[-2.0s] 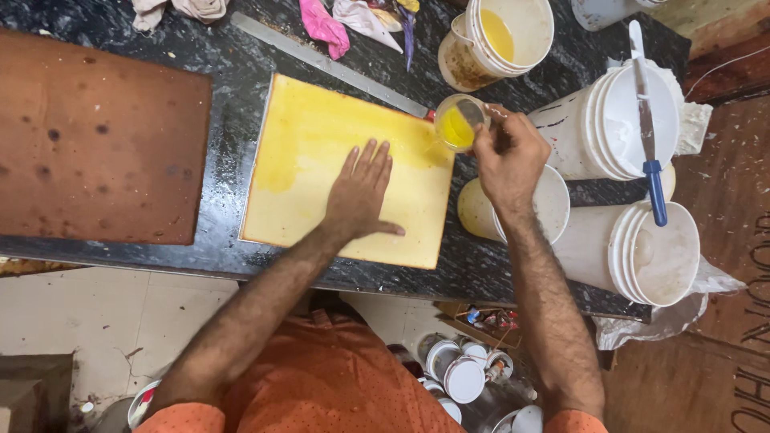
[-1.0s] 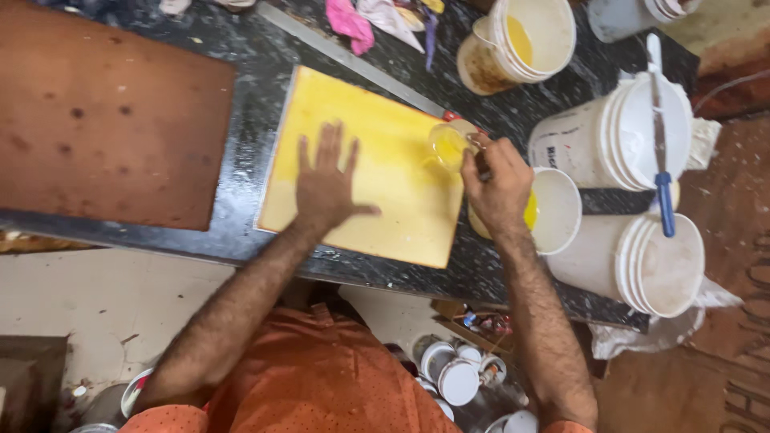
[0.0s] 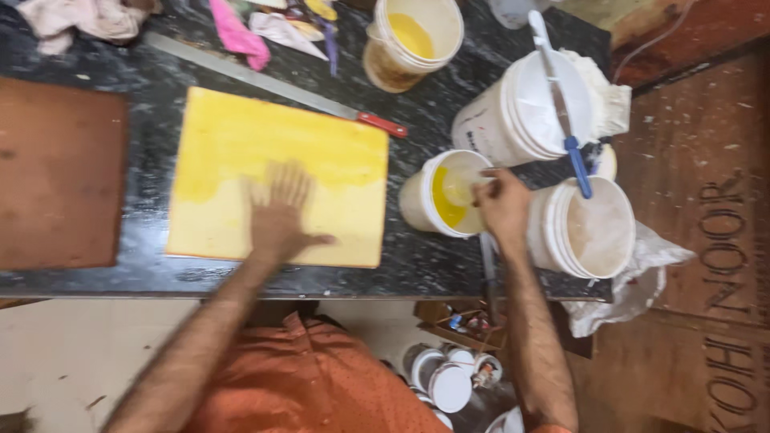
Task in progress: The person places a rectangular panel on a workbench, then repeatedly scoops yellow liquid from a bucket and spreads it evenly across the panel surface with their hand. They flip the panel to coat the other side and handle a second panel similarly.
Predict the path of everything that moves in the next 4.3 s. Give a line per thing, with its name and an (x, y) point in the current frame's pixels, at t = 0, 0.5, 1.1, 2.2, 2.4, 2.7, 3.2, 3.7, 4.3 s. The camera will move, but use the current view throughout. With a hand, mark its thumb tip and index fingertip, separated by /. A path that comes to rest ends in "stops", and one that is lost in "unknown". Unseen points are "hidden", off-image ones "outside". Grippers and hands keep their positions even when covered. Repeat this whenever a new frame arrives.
small clear plastic measuring cup: (463, 185) (453, 189) (443, 192) (472, 180) (397, 169) (284, 153) (344, 150) (401, 172) (262, 163)
left hand: (334, 244)/(307, 175) (337, 279)/(299, 210) (353, 277)/(328, 203) (288, 242)/(249, 181) (240, 211)/(180, 147) (229, 212)/(170, 143) (285, 210)/(241, 135) (345, 283)/(333, 208) (230, 221)/(164, 157)
right hand: (477, 185)/(481, 174) (440, 207)/(425, 195) (442, 201)/(429, 190) (492, 189)/(498, 167) (421, 175)/(423, 153) (305, 151)/(307, 137) (364, 150)/(368, 135) (420, 172)/(424, 155) (284, 160)/(286, 142)

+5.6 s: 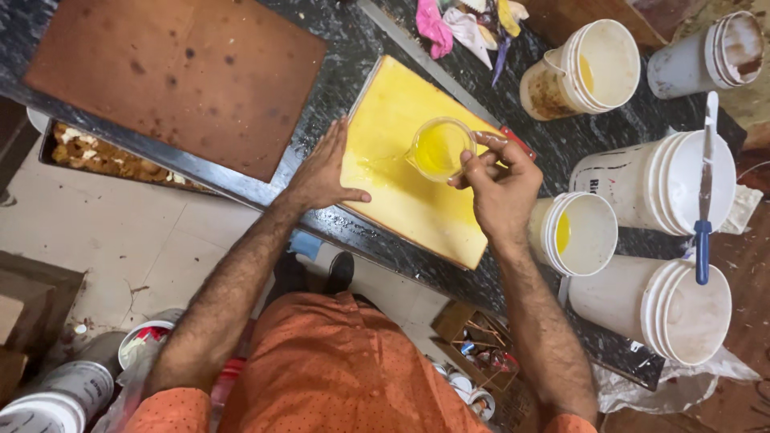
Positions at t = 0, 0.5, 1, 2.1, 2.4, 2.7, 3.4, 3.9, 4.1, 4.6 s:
small clear plastic measuring cup: (442, 149) (514, 212) (508, 222) (508, 131) (492, 113) (649, 179) (573, 240) (584, 236) (597, 242) (602, 221)
left hand: (371, 201)/(342, 119) (445, 274)/(421, 194) (415, 245)/(391, 173) (439, 277)/(462, 207) (433, 186)/(407, 111) (501, 234)/(489, 157) (479, 229)/(448, 165) (517, 269)/(484, 204) (522, 300)/(498, 232) (480, 275)/(448, 215)
right hand: (469, 156)/(474, 139) (534, 220)/(544, 208) (528, 231)/(538, 219) (511, 151)/(522, 151) (501, 139)/(506, 138) (655, 199)/(665, 207) (570, 253)/(560, 234) (602, 244)/(596, 223) (620, 250)/(616, 227) (630, 233)/(627, 204)

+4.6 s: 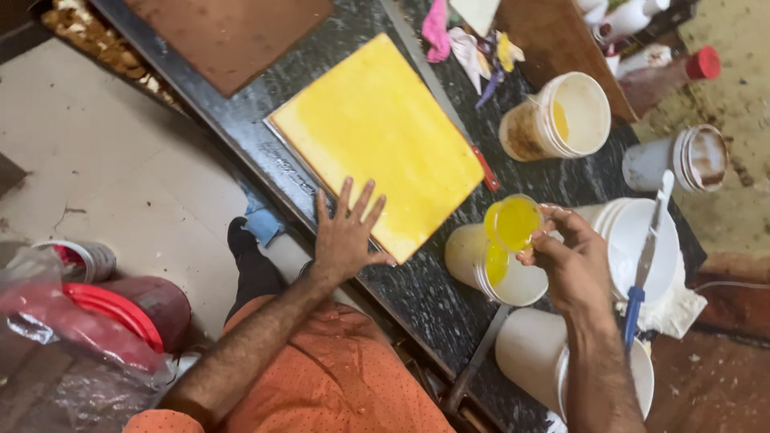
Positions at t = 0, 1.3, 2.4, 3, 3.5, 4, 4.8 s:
small clear plastic measuring cup: (515, 224) (392, 129) (434, 154) (380, 70) (420, 147) (481, 211) (436, 126)
left hand: (396, 265)/(382, 198) (352, 174)/(297, 109) (419, 203)/(345, 170) (364, 131)/(289, 96) (393, 190)/(324, 145) (450, 275)/(405, 220) (342, 164)/(323, 88)
right hand: (536, 238)/(539, 213) (413, 127)/(414, 109) (460, 149)/(458, 134) (405, 66)/(405, 50) (444, 143)/(445, 128) (504, 217)/(506, 200) (457, 132)/(464, 121)

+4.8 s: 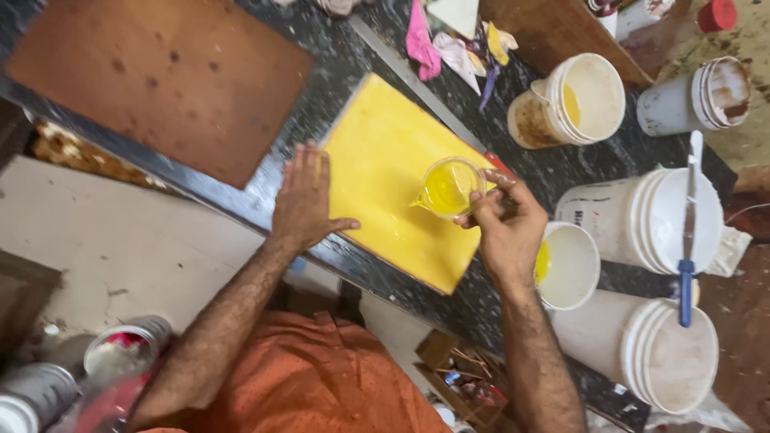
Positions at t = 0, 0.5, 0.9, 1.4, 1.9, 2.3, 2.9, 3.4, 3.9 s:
small clear plastic measuring cup: (452, 189) (465, 79) (577, 148) (574, 179) (593, 179) (563, 243) (502, 174) (624, 221) (542, 257)
left hand: (359, 227)/(322, 154) (393, 161)/(373, 85) (457, 221)/(455, 141) (450, 203)/(427, 124) (484, 231)/(495, 152) (419, 308)/(459, 243) (362, 210)/(352, 147) (397, 228)/(377, 161) (463, 282)/(473, 211)
right hand: (476, 195)/(482, 178) (488, 89)/(499, 72) (596, 157)/(611, 146) (592, 193)/(602, 186) (602, 189)/(619, 182) (571, 254)/(583, 246) (504, 195)/(514, 188) (634, 250)/(645, 261) (553, 259)/(554, 245)

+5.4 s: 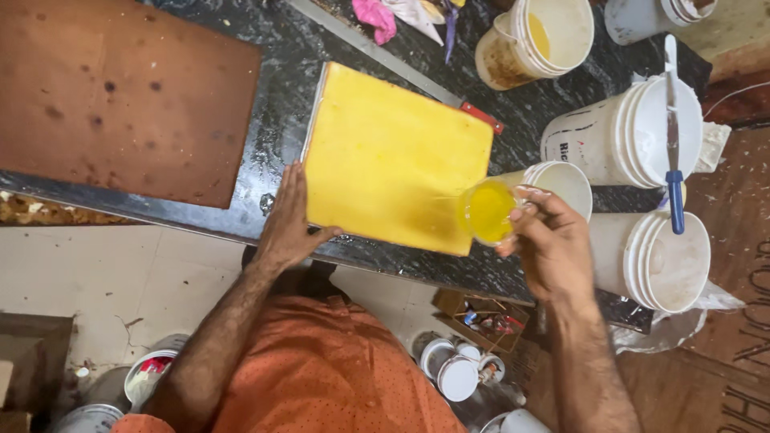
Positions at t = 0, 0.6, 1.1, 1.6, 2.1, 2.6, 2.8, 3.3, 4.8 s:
small clear plastic measuring cup: (490, 212) (408, 134) (449, 110) (463, 121) (513, 185) (574, 134) (564, 193) (592, 140) (397, 48)
left hand: (343, 231)/(298, 170) (351, 196)/(314, 130) (376, 148)/(336, 70) (386, 214)/(354, 138) (425, 264)/(413, 184) (464, 182)/(453, 91) (464, 282)/(468, 199) (480, 249)/(490, 175) (364, 148)/(327, 77)
right hand: (515, 213)/(515, 192) (433, 130)/(435, 116) (479, 111)/(478, 93) (489, 128)/(492, 111) (538, 185)/(541, 170) (598, 143)/(608, 128) (592, 199)/(599, 183) (611, 150)/(623, 138) (410, 63)/(422, 50)

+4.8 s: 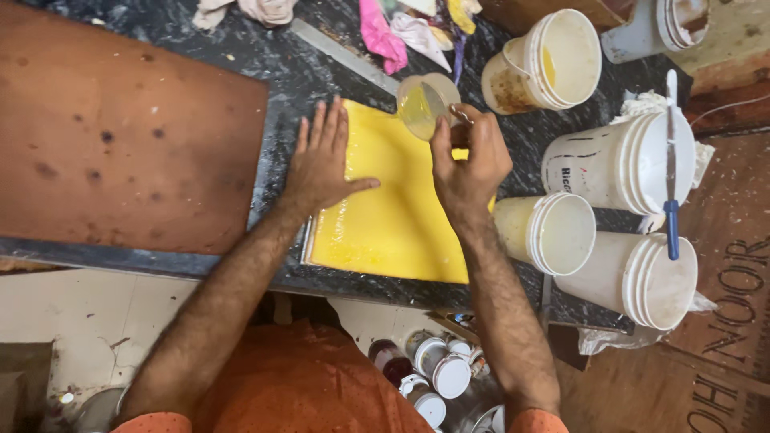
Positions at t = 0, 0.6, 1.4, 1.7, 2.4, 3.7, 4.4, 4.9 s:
small clear plastic measuring cup: (428, 106) (554, 194) (561, 234) (540, 233) (690, 253) (556, 231) (534, 210) (561, 185)
left hand: (378, 185)/(338, 109) (453, 289)/(436, 215) (468, 214)/(466, 153) (412, 224)/(395, 158) unknown
right hand: (441, 120)/(456, 111) (557, 212)/(572, 217) (566, 244)/(577, 226) (538, 240)/(532, 226) (704, 270)/(721, 259) (573, 243)/(575, 225) (565, 219)/(569, 196) (590, 201)/(599, 178)

